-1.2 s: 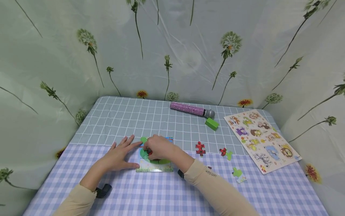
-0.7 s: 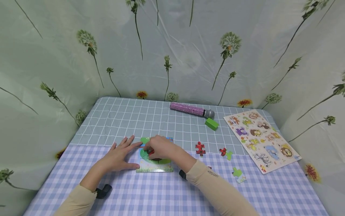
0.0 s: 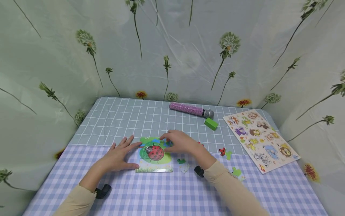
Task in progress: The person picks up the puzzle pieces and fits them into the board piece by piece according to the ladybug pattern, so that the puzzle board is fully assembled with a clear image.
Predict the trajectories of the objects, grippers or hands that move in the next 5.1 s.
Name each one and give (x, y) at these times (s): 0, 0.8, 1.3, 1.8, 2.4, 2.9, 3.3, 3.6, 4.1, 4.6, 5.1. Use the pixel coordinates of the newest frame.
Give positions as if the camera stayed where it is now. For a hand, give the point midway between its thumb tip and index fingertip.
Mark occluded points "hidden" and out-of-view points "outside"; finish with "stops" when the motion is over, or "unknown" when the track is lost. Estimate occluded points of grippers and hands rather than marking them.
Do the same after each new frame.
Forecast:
red ladybug body puzzle piece: (200, 148) (200, 148) (199, 147) (200, 148) (199, 148) (196, 148) (188, 146) (179, 145) (166, 148) (157, 151) (156, 152)
right hand: (159, 147) (191, 144) (196, 149) (198, 150) (198, 151) (195, 150) (187, 147) (179, 147) (165, 149) (157, 154) (155, 155)

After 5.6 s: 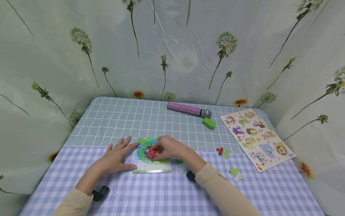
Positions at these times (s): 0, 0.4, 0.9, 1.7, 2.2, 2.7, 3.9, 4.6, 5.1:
red and green puzzle piece: (223, 152) (223, 152) (223, 152) (223, 152) (223, 152) (224, 151) (226, 152) (224, 152) (209, 148)
right hand: (151, 156) (151, 156) (158, 152) (200, 144) (212, 149) (216, 151) (222, 155) (222, 156) (208, 151)

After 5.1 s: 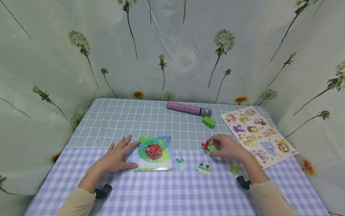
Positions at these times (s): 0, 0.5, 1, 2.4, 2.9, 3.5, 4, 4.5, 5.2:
red and green puzzle piece: (209, 146) (187, 146) (170, 149) (163, 151) stops
right hand: (208, 150) (187, 149) (170, 152) (160, 154) (161, 154) (161, 155) (162, 154) (173, 159) (181, 167)

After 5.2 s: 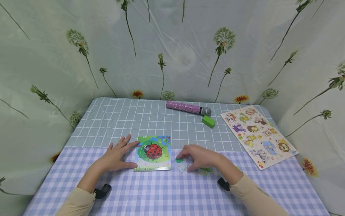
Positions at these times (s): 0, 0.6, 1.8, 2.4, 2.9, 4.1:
green and white corner puzzle piece: (181, 165) (181, 165) (179, 163) (157, 160) (143, 161) (142, 161)
right hand: (180, 167) (179, 167) (178, 164) (157, 161) (143, 164) (140, 165)

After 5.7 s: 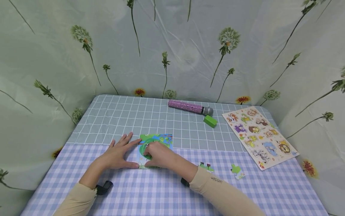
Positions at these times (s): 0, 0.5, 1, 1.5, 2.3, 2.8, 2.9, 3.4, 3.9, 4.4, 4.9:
green puzzle piece with ladybug legs: (206, 167) (206, 167) (206, 167) (206, 167) (206, 167) (206, 169) (206, 168) (205, 169) (197, 167) (189, 164) (177, 159)
right hand: (142, 163) (142, 163) (144, 161) (173, 156) (199, 167) (202, 172) (202, 171) (202, 173) (195, 169) (187, 167) (176, 161)

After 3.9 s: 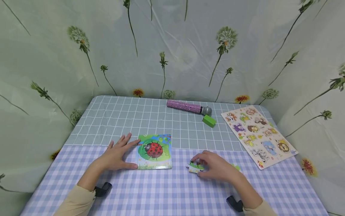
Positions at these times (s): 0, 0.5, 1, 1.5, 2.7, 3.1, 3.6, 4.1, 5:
green puzzle piece with ladybug legs: (195, 167) (187, 164) (176, 160) (163, 160) (154, 161) stops
right hand: (194, 169) (186, 167) (174, 162) (162, 161) (151, 164) (151, 164) (152, 164) (162, 161) (215, 155)

